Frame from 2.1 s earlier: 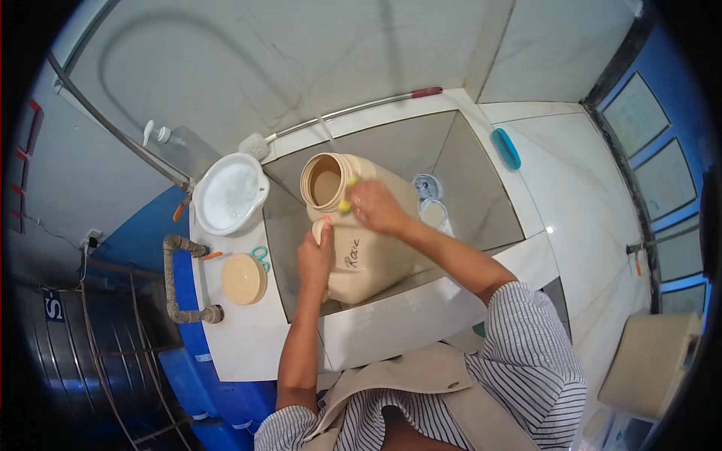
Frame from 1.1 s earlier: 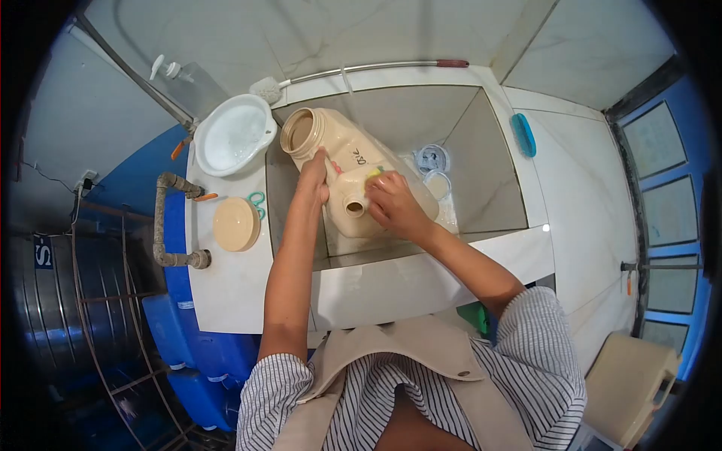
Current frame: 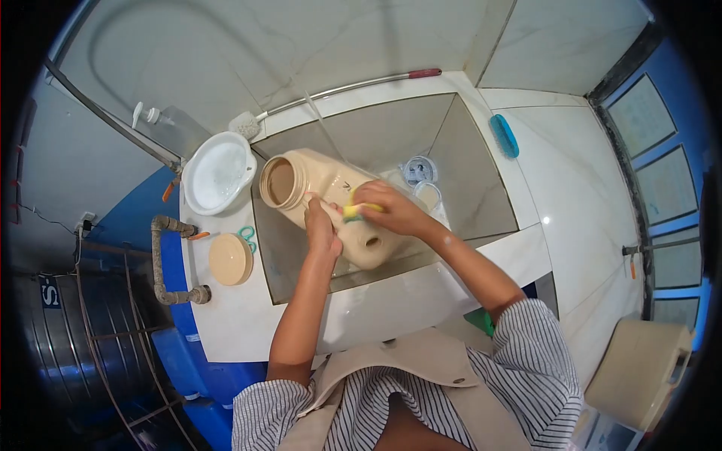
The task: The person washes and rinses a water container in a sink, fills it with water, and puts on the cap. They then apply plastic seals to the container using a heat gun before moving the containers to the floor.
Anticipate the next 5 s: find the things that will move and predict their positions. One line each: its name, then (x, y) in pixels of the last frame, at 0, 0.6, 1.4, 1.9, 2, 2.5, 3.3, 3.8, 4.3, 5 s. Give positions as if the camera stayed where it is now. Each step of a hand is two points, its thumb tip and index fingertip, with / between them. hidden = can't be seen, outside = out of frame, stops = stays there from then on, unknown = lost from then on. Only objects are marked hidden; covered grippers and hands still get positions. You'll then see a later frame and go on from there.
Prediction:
beige plastic water jug marked Rosie: (344, 206) (338, 207) (342, 209) (345, 208) (342, 209) (365, 207) (399, 172) (385, 197) (361, 203) (343, 208)
yellow sponge: (359, 211) (357, 229) (368, 197) (399, 183) (410, 214) (392, 159) (395, 145) (398, 135) (407, 163) (219, 172)
left hand: (315, 196)/(326, 197) (287, 213)/(294, 220) (288, 217)/(296, 231) (288, 218)/(295, 233) (286, 221)/(294, 234) (319, 235)/(313, 231) (403, 143)/(382, 123) (365, 184)/(354, 163) (317, 197)/(311, 187) (298, 192)/(293, 188)
right hand: (370, 202)/(367, 194) (353, 229)/(350, 220) (375, 199)/(374, 190) (392, 179)/(394, 182) (399, 211)/(405, 214) (394, 155)/(389, 155) (431, 164)/(414, 169) (405, 139)/(404, 133) (402, 163)/(402, 161) (295, 119)/(297, 126)

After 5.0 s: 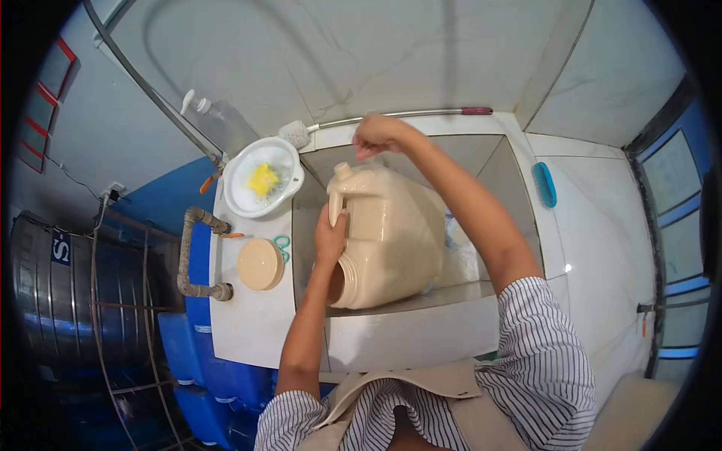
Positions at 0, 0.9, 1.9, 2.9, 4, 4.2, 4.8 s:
beige plastic water jug marked Rosie: (384, 235) (402, 226) (426, 255) (363, 250) (370, 264) (312, 250) (294, 250)
teal-handled scissors: (281, 246) (281, 246) (281, 246) (281, 246) (436, 152) (486, 160) (494, 207)
left hand: (342, 212)/(337, 207) (367, 192)/(349, 201) (393, 270)/(382, 261) (347, 222)/(337, 217) (281, 282)/(273, 267) (192, 269)/(181, 249) (168, 267)/(152, 246)
right hand: (351, 140)/(352, 147) (363, 124)/(357, 131) (482, 178)/(476, 188) (297, 211)/(298, 209) (430, 156)/(440, 152) (490, 173)/(486, 155) (505, 204)/(493, 187)

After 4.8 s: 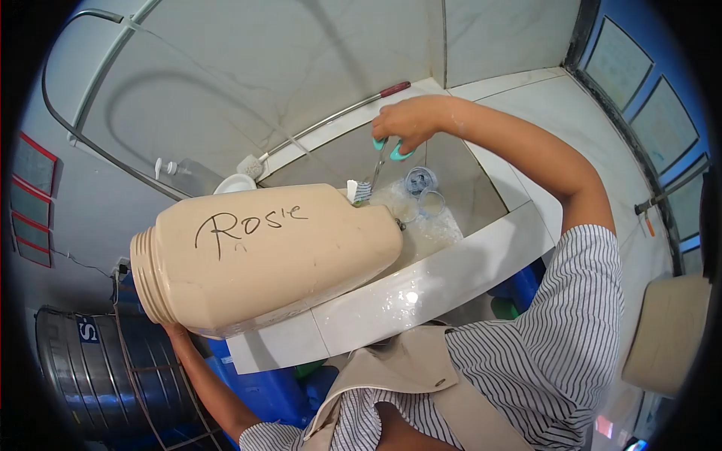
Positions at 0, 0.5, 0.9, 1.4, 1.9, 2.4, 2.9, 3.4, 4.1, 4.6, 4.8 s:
beige plastic water jug marked Rosie: (269, 257) (267, 258) (263, 251) (278, 245) (307, 225) (344, 211) (342, 212) (339, 223) (338, 199) (311, 229) (289, 233)
teal-handled scissors: (384, 158) (373, 180) (400, 149) (355, 118) (482, 96) (491, 111) stops
left hand: (172, 293)/(159, 282) (175, 295)/(159, 286) (177, 296)/(159, 289) (185, 280)/(178, 276) (260, 249)/(255, 245) (309, 223)/(308, 223) (308, 218)/(307, 217) (309, 233)/(304, 230) (316, 186)/(305, 180) (294, 251)/(285, 244) (263, 258)/(253, 251)
right hand: (404, 152)/(388, 143) (388, 168)/(382, 161) (403, 164)/(410, 160) (360, 138)/(363, 135) (483, 101)/(485, 100) (294, 149)/(292, 154) (288, 145)/(285, 149) (297, 138)/(300, 138) (286, 144)/(286, 151) (288, 146)/(289, 151) (312, 142)/(322, 146)

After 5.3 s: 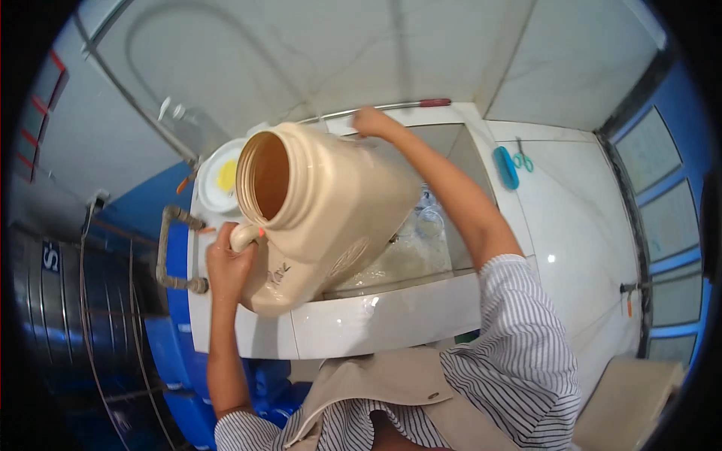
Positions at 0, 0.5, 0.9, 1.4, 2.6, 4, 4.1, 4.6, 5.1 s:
beige plastic water jug marked Rosie: (322, 214) (361, 216) (365, 208) (264, 167) (207, 186) (364, 189) (364, 209) (339, 217) (352, 197)
left hand: (255, 237)/(248, 229) (332, 173)/(327, 185) (326, 185)/(332, 190) (268, 262)/(287, 259) (175, 305)/(191, 289) (271, 169)/(261, 145) (328, 186)/(310, 163) (307, 207)/(298, 207) (335, 160)/(325, 161)
right hand: (354, 133)/(359, 134) (311, 125)/(308, 131) (338, 183)/(326, 159) (230, 61)/(240, 39) (210, 60)/(237, 44) (441, 147)/(445, 130) (395, 157)/(401, 135) (316, 131)/(313, 137) (310, 121)/(308, 129)

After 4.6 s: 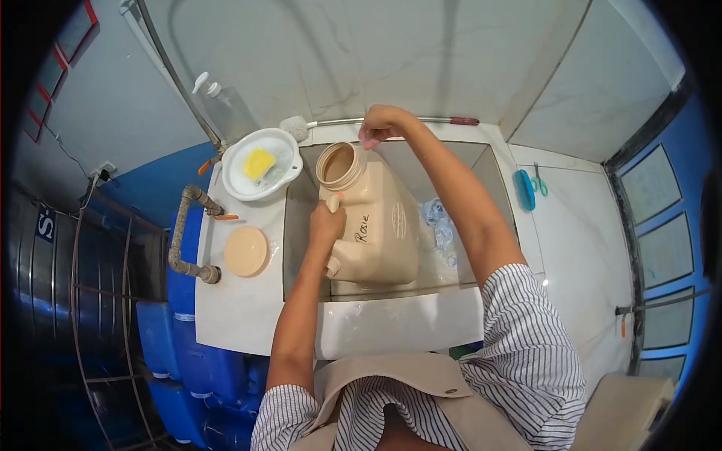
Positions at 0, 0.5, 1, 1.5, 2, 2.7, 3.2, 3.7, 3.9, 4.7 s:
beige plastic water jug marked Rosie: (372, 220) (387, 200) (385, 224) (322, 160) (308, 184) (375, 151) (446, 161) (463, 157) (466, 156) (447, 162)
orange valve lever: (228, 218) (228, 218) (228, 218) (228, 218) (228, 218) (222, 210) (217, 205) (209, 214) (210, 216) (222, 218)
left hand: (342, 206)/(331, 205) (377, 163)/(364, 162) (360, 192)/(359, 197) (295, 248)/(316, 245) (240, 299)/(263, 285) (163, 251)/(187, 233) (209, 200)/(212, 196) (198, 203)/(199, 198) (198, 202)/(195, 196) (232, 214)/(221, 203)
right hand: (363, 131)/(359, 137) (360, 121)/(357, 128) (372, 194)/(368, 165) (309, 41)/(316, 9) (313, 42)/(326, 25) (440, 137)/(440, 135) (428, 209)/(424, 208) (426, 214)/(424, 211) (426, 214)/(424, 210) (431, 212)/(432, 206)

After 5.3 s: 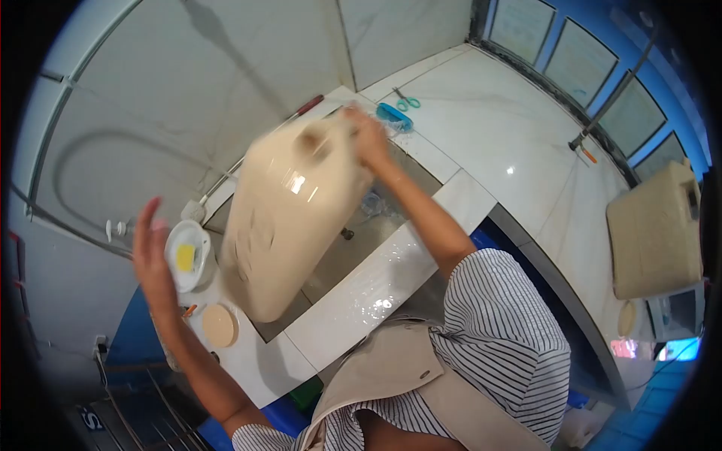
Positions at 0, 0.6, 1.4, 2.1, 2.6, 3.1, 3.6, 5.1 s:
beige plastic water jug marked Rosie: (293, 214) (358, 208) (352, 204) stops
large beige screw cap: (627, 317) (627, 317) (619, 348) (629, 280) (696, 238) (695, 246) (692, 234) hidden
left hand: (169, 225)/(160, 203) (375, 212)/(361, 206) (607, 362)/(616, 355) (641, 290)/(638, 278) unknown
right hand: (345, 137)/(348, 113) (457, 251)/(459, 221) (662, 255)/(662, 248) (647, 256)/(651, 245) (699, 267)/(696, 255) unknown

